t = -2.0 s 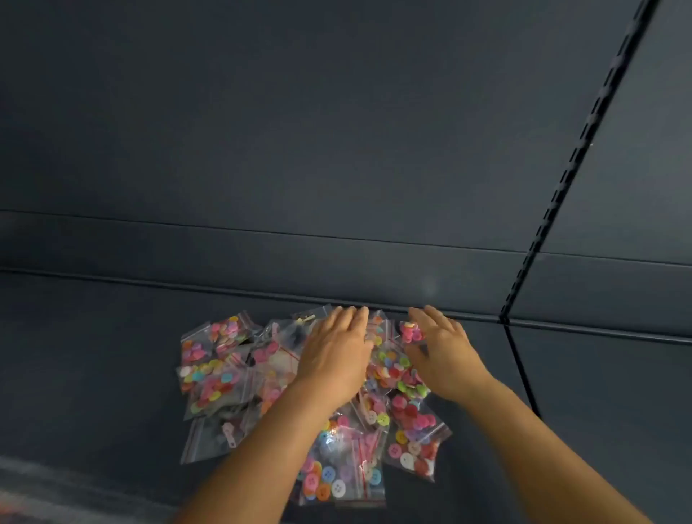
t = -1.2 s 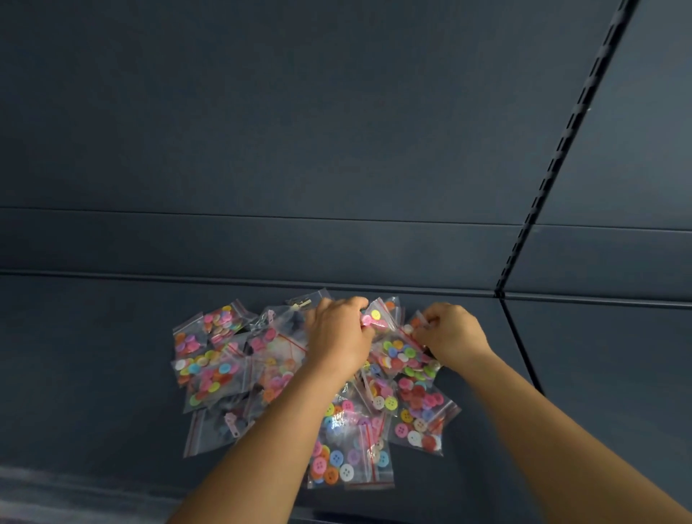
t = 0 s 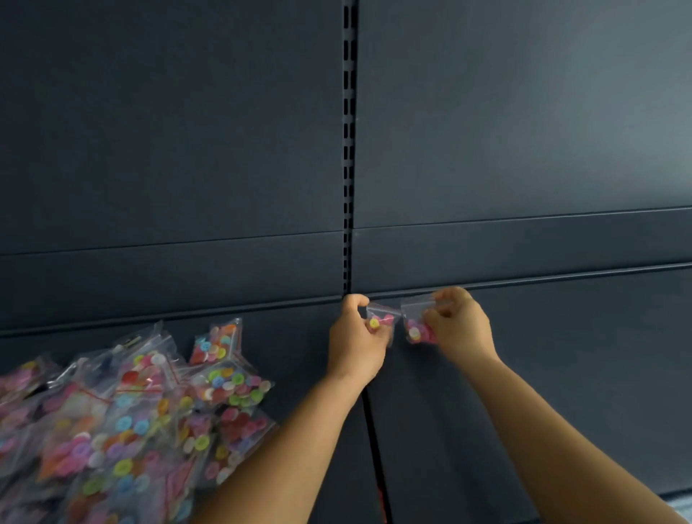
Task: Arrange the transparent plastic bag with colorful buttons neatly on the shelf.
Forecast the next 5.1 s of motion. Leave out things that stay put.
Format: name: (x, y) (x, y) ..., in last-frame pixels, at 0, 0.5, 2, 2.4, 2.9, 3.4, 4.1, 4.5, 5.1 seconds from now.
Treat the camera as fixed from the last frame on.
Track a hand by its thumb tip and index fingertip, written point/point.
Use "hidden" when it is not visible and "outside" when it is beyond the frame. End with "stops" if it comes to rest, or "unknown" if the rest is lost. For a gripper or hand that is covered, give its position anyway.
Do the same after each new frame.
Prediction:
small bag of pink buttons: (418, 322) (411, 320) (409, 309) stops
small bag of mixed-color buttons: hidden hidden hidden hidden hidden (153, 379) (167, 364) (285, 367) (459, 344)
small bag of mixed-color buttons: (220, 380) (220, 380) (220, 380) (220, 380) (220, 380) (221, 380) (222, 382) (322, 355) (485, 333)
left hand: (389, 319)/(372, 301) (387, 325)/(386, 302) (377, 336)/(390, 305) (346, 346)/(338, 298) (167, 392)/(162, 348) (158, 386)/(145, 347) (167, 372)/(157, 357) (286, 346)/(290, 346) (449, 333)/(455, 323)
right hand: (431, 312)/(432, 297) (420, 313)/(417, 298) (421, 327)/(402, 317) (359, 342)/(355, 305) (216, 392)/(214, 358) (217, 390)/(234, 347) (222, 379)/(228, 362) (322, 345)/(317, 353) (494, 319)/(489, 314)

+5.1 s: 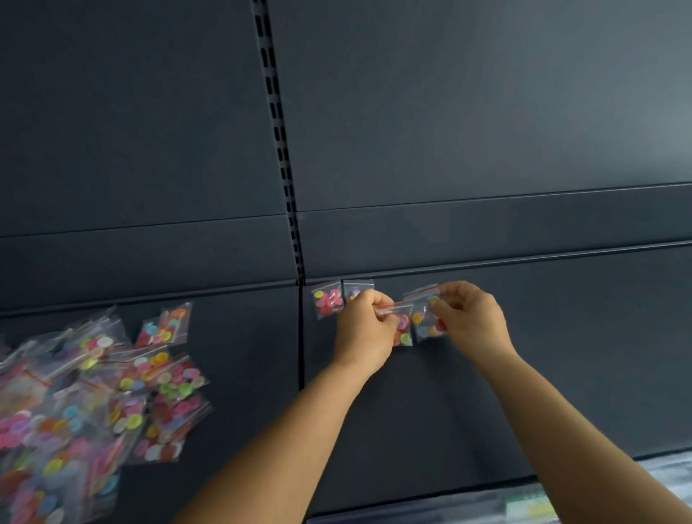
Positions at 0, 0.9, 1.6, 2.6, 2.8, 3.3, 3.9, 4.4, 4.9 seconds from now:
small bag of mixed-color buttons: (398, 325) (397, 287) (394, 283) (393, 290) stops
small bag of mixed-color buttons: (426, 314) (423, 291) (416, 287) (426, 289) stops
small bag of yellow and pink buttons: (133, 410) (133, 410) (133, 410) (133, 410) (133, 410) (130, 404) (141, 370) (309, 351) (462, 299)
small bag of pink and green buttons: (178, 379) (178, 379) (178, 379) (178, 379) (161, 377) (188, 373) (187, 351) (345, 327) (505, 302)
left hand: (390, 314)/(394, 304) (402, 310)/(409, 279) (398, 305)/(401, 280) (91, 416)/(85, 362) (85, 432)/(99, 385) (130, 403)/(118, 393) (121, 361)/(112, 374) (295, 321)/(298, 330) (459, 298)/(462, 300)
right hand: (436, 300)/(432, 296) (430, 292)/(423, 290) (422, 293)/(414, 280) (131, 401)/(138, 358) (158, 402)/(155, 398) (170, 391)/(198, 348) (162, 362)/(180, 366) (319, 349)/(336, 334) (490, 286)/(489, 301)

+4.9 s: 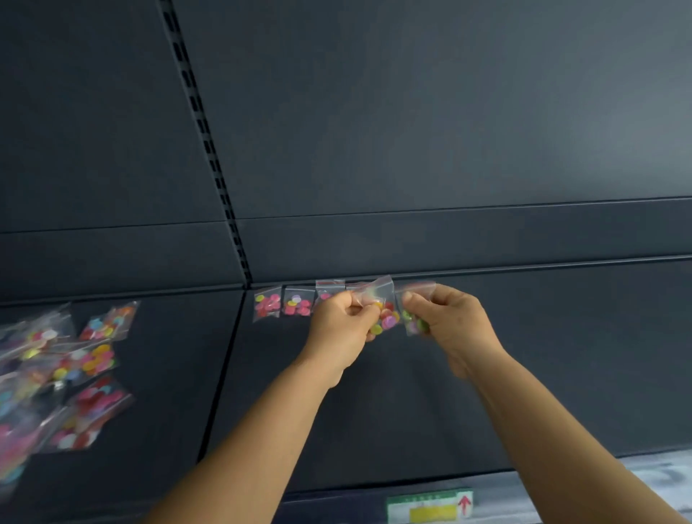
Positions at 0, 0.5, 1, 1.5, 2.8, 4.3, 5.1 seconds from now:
small bag of yellow and pink buttons: (381, 306) (408, 309) (404, 295) (393, 287) hidden hidden hidden
small bag of pink and green buttons: (415, 309) (439, 310) (424, 308) (420, 289) (426, 291) stops
left hand: (374, 304)/(377, 306) (400, 298)/(404, 306) (400, 289)/(386, 270) (408, 313)/(409, 283) (333, 315)/(324, 271) (86, 331)/(103, 323) (63, 309)/(60, 310)
right hand: (402, 293)/(402, 308) (441, 295)/(438, 304) (433, 295)/(442, 281) (421, 312)/(412, 284) (352, 316)/(354, 277) (139, 323)/(144, 319) (129, 323)/(131, 313)

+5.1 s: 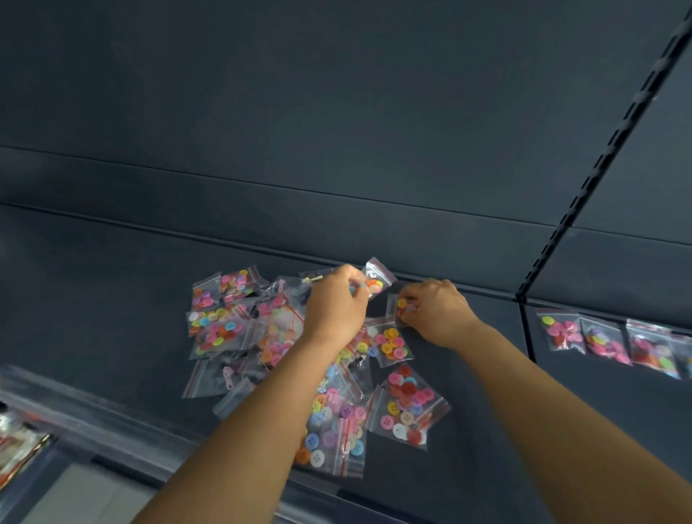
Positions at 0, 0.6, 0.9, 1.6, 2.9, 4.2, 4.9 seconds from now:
small bag of orange and blue buttons: (375, 279) (481, 332) (569, 383) (588, 394) (578, 381) stops
small bag of orange buttons: (401, 307) (534, 357) (639, 407) (628, 406) (630, 390) stops
small bag of red and white buttons: (400, 423) (400, 423) (400, 423) (400, 423) hidden (387, 409) (467, 405)
small bag of red and pink buttons: (413, 392) (413, 392) (413, 392) (413, 392) (413, 392) (428, 408) (528, 407)
left hand: (365, 282)/(365, 282) (472, 322)/(474, 333) (553, 373)/(558, 375) (598, 400)/(594, 384) (426, 398)/(417, 344) (371, 368)/(372, 376) (457, 363)/(458, 376)
right hand: (404, 308)/(398, 295) (546, 342)/(527, 349) (655, 394)/(658, 388) (635, 416)/(616, 406) (444, 398)/(445, 349) (450, 412)/(409, 368) (526, 393)/(522, 402)

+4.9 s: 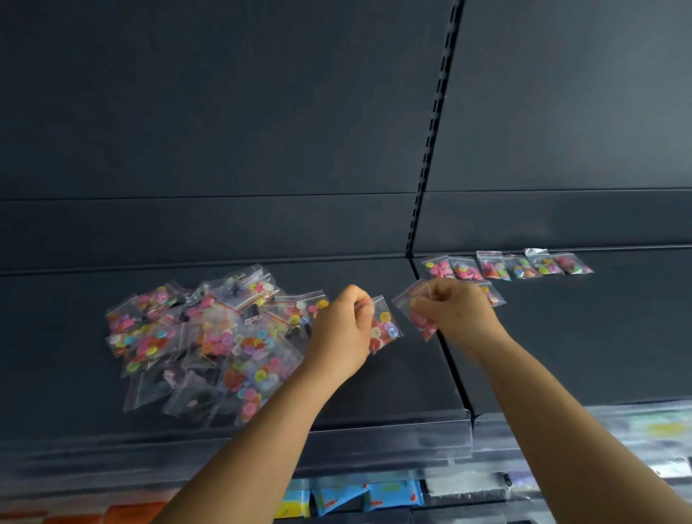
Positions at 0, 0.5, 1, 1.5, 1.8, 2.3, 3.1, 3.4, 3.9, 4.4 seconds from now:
small bag of red and white buttons: (382, 325) (522, 304) (526, 297) (522, 297) (520, 297) stops
small bag of red and pink buttons: (418, 310) (547, 300) (542, 297) (540, 294) (538, 294) (545, 294) stops
small bag of blue and pink buttons: hidden hidden hidden hidden hidden hidden hidden hidden (257, 332) (294, 327)
small bag of yellow and orange buttons: (315, 307) (315, 307) (315, 307) (315, 307) (315, 307) (315, 307) (315, 307) (320, 320) (321, 328) (333, 333)
left hand: (368, 298)/(371, 307) (509, 283)/(516, 284) (520, 279)/(516, 260) (523, 301)/(528, 291) (518, 303)/(522, 291) (492, 298)/(472, 266) (290, 334)/(273, 306) (268, 335)/(251, 311) (261, 344)/(266, 351) (275, 312)/(283, 315)
right hand: (418, 306)/(416, 312) (555, 285)/(552, 292) (555, 287)/(551, 271) (549, 293)/(537, 294) (548, 293)/(535, 291) (501, 297)/(489, 262) (323, 331)/(311, 301) (323, 320)/(320, 325) (323, 328)/(326, 316) (339, 328)/(343, 303)

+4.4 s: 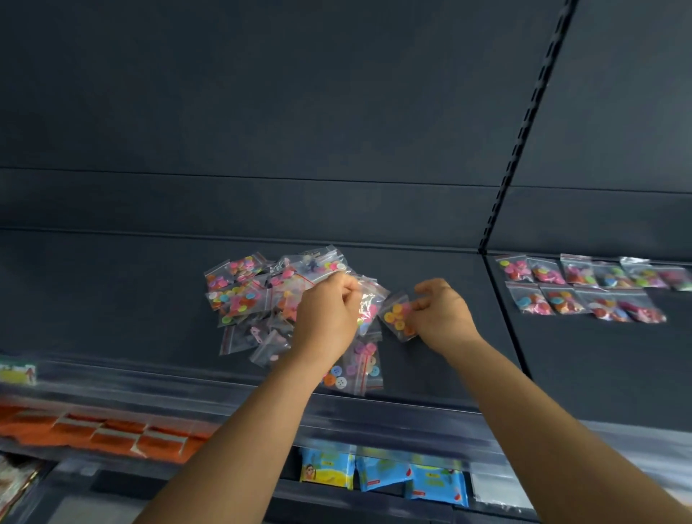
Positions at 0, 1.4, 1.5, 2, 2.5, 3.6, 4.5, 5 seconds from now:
small bag of blue and pink buttons: (368, 304) (559, 338) (559, 337) (549, 338) stops
small bag of yellow and orange buttons: (399, 318) (581, 339) (583, 337) (587, 337) stops
small bag of multicolored buttons: hidden hidden hidden hidden hidden (325, 314) (515, 312) (656, 338)
small bag of multicolored buttons: hidden hidden hidden hidden hidden (349, 294) (543, 304) outside
left hand: (351, 288)/(359, 291) (560, 342)/(558, 326) (560, 340)/(558, 325) (541, 333)/(531, 298) (395, 338)/(384, 298) (330, 315)/(317, 301) (523, 317)/(519, 310) (645, 327)/(646, 326)
right hand: (407, 312)/(413, 289) (590, 339)/(578, 334) (591, 334)/(579, 331) (549, 331)/(544, 293) (407, 341)/(402, 298) (356, 286)/(358, 293) (552, 294)/(550, 297) outside

